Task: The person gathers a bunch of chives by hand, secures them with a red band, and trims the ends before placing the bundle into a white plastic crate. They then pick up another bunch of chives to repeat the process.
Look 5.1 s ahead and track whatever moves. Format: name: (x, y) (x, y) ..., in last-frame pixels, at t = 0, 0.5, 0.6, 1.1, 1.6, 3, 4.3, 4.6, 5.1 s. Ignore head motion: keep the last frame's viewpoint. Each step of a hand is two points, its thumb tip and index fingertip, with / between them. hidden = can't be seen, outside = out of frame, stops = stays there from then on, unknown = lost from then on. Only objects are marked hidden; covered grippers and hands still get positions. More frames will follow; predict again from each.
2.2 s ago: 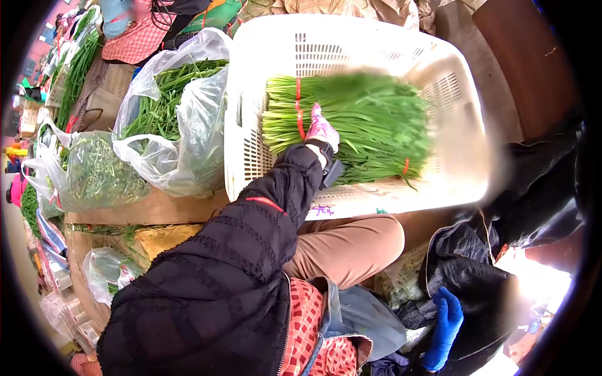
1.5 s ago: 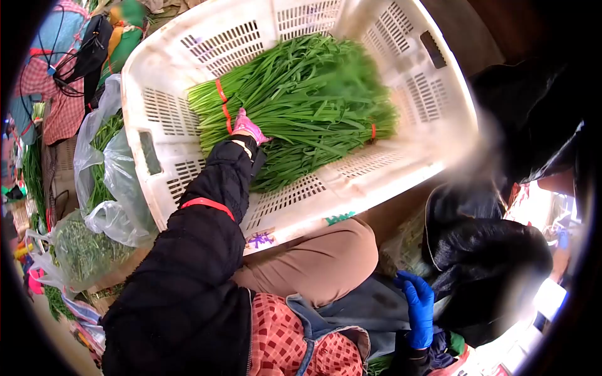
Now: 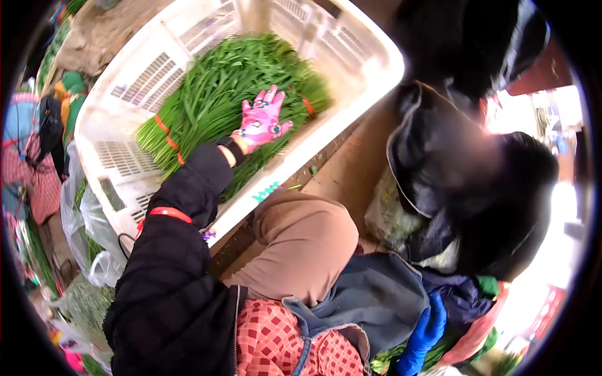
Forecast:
chive bundle with red band: hidden hidden hidden (416, 358) (418, 347) (426, 362) outside outside (451, 362)
left hand: (287, 122)/(276, 90) (293, 103)/(299, 86) (319, 127)/(322, 101) (396, 319)/(402, 304) (399, 343)/(410, 338) outside/(433, 369) (447, 362)/(463, 352) (448, 359)/(461, 350) (429, 354)/(459, 345)
right hand: (429, 308)/(436, 296) (372, 341)/(373, 336) (362, 343)/(362, 339) (420, 331)/(428, 333) (441, 332)/(454, 341) (389, 370)/(405, 374) outside outside outside

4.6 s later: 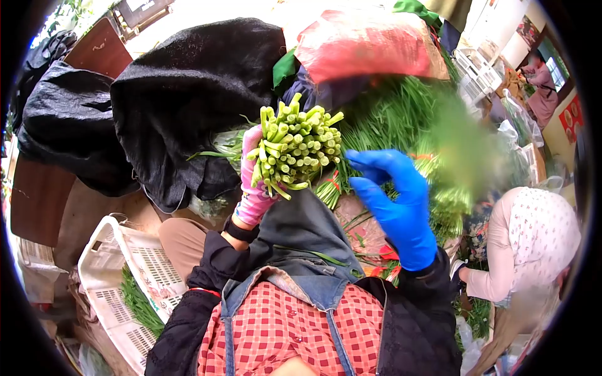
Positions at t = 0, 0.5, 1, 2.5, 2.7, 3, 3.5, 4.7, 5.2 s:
chive bundle with red band: (292, 150) (276, 141) (285, 141) (287, 153) (287, 159) (292, 157) (291, 167) (298, 178) (295, 180)
left hand: (279, 145)/(273, 123) (299, 165)/(274, 126) (305, 167)/(278, 126) (296, 166)/(277, 134) (299, 171)/(279, 135) (295, 162)/(282, 134) (293, 170)/(280, 139) (302, 178)/(287, 147) (308, 184)/(292, 150)
right hand: (348, 181)/(357, 159) (342, 158)/(347, 155) (334, 173)/(339, 146) (417, 183)/(411, 188) (373, 212)/(375, 188) (333, 179)/(329, 160) (372, 221)/(370, 205) (381, 199)/(388, 193) (354, 191)/(344, 175)

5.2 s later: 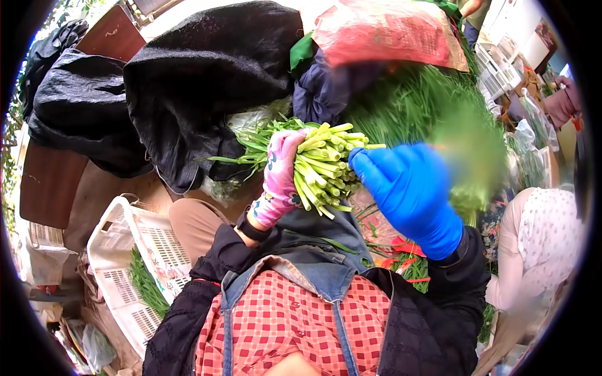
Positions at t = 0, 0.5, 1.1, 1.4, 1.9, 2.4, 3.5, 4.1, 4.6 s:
chive bundle with red band: (309, 160) (310, 167) (310, 167) (317, 172) (311, 170) (313, 169) (311, 168) (284, 159) (293, 132)
single chive stalk: hidden (370, 174) (369, 176) (381, 186) (460, 169) hidden hidden hidden hidden
left hand: (322, 166)/(307, 129) (320, 170)/(308, 127) (309, 167)/(293, 131) (322, 173)/(310, 133) (317, 174)/(303, 135) (316, 171)/(306, 137) (313, 170)/(301, 138) (248, 137)/(286, 133) (270, 163)/(281, 126)
right hand: (369, 173)/(359, 154) (395, 185)/(403, 179) (475, 239)/(475, 237) (389, 218)/(399, 173) (542, 204)/(540, 184) (402, 218)/(413, 171) (417, 263)/(418, 251) (353, 164)/(325, 187) (328, 133)/(286, 145)

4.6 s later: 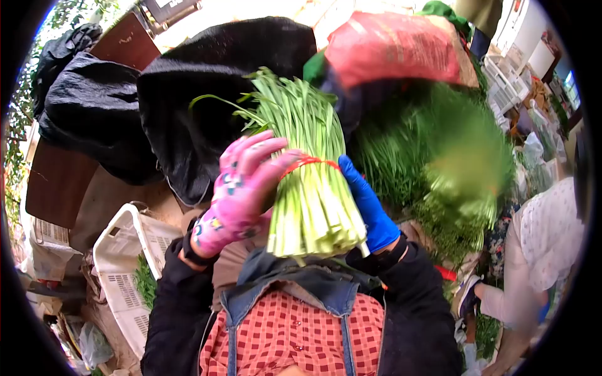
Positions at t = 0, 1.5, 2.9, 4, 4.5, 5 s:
chive bundle with red band: (306, 155) (309, 169) (336, 184) (334, 188) (333, 186) (327, 180)
left hand: (282, 185)/(295, 151) (258, 193)/(273, 188) (320, 247)/(337, 219) (317, 249)/(339, 227) stops
right hand: (340, 156)/(299, 167) (342, 204)/(344, 189) (419, 208)/(423, 197) (424, 213)/(424, 201) (437, 202)/(436, 191) (367, 191)/(372, 191)

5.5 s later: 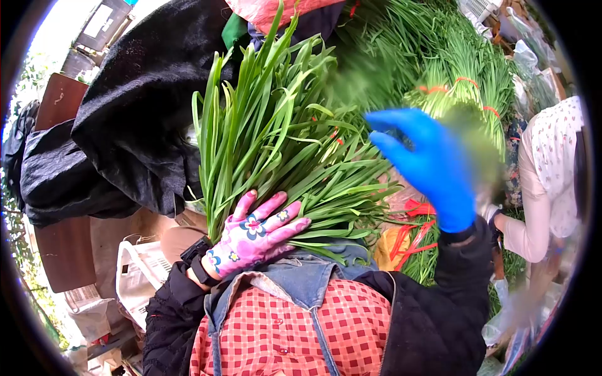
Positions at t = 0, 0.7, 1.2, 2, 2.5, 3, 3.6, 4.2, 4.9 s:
chive bundle with red band: (277, 155) (283, 163) (285, 164) (254, 173) (251, 180) (252, 170) (271, 176) (267, 180) (261, 180)
left hand: (289, 244)/(305, 218) (282, 246)/(304, 218) (280, 246)/(307, 221) (286, 254)/(307, 240) (283, 250)/(284, 218) (287, 252)/(284, 225) (293, 257)/(295, 225) (217, 211)/(182, 178) (234, 213)/(235, 198)
right hand: (372, 136)/(375, 115) (412, 216)/(413, 211) (376, 169)/(374, 146) (286, 199)/(283, 173) (301, 218)/(288, 188) (251, 192)/(257, 185) (367, 224)/(381, 219) (286, 217)/(291, 194) (269, 216)/(263, 195)

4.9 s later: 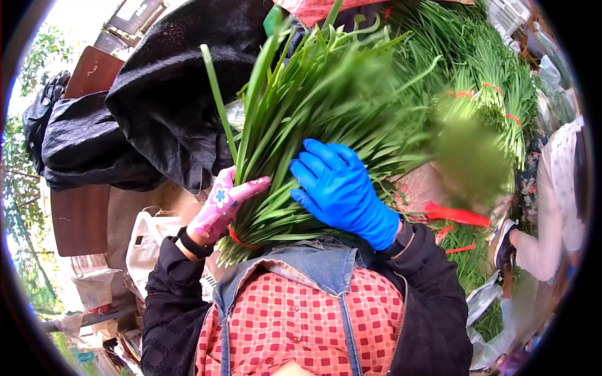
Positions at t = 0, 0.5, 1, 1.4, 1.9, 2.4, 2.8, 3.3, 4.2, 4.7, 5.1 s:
chive bundle with red band: (296, 150) (288, 158) (278, 158) (259, 152) (252, 148) (238, 153) (233, 154) (235, 155) (240, 164) (248, 159) (252, 155)
left hand: (266, 177)/(268, 166) (257, 179)/(260, 169) (249, 181)/(251, 166) (233, 176)/(235, 161) (235, 179)/(240, 162) (223, 177)/(231, 164) (222, 178)/(230, 168) (229, 185)/(229, 163) (224, 181)/(235, 167) (249, 189)/(239, 157) (248, 183)/(244, 153)
right hand: (299, 186)/(296, 163) (309, 199)/(308, 172) (290, 196)/(291, 175) (296, 189)/(287, 167) (273, 161)/(289, 152) (249, 193)/(226, 177) (243, 181)/(249, 174) (244, 187)/(257, 182) (248, 212)/(246, 180) (259, 190)/(257, 162) (262, 186)/(261, 168)

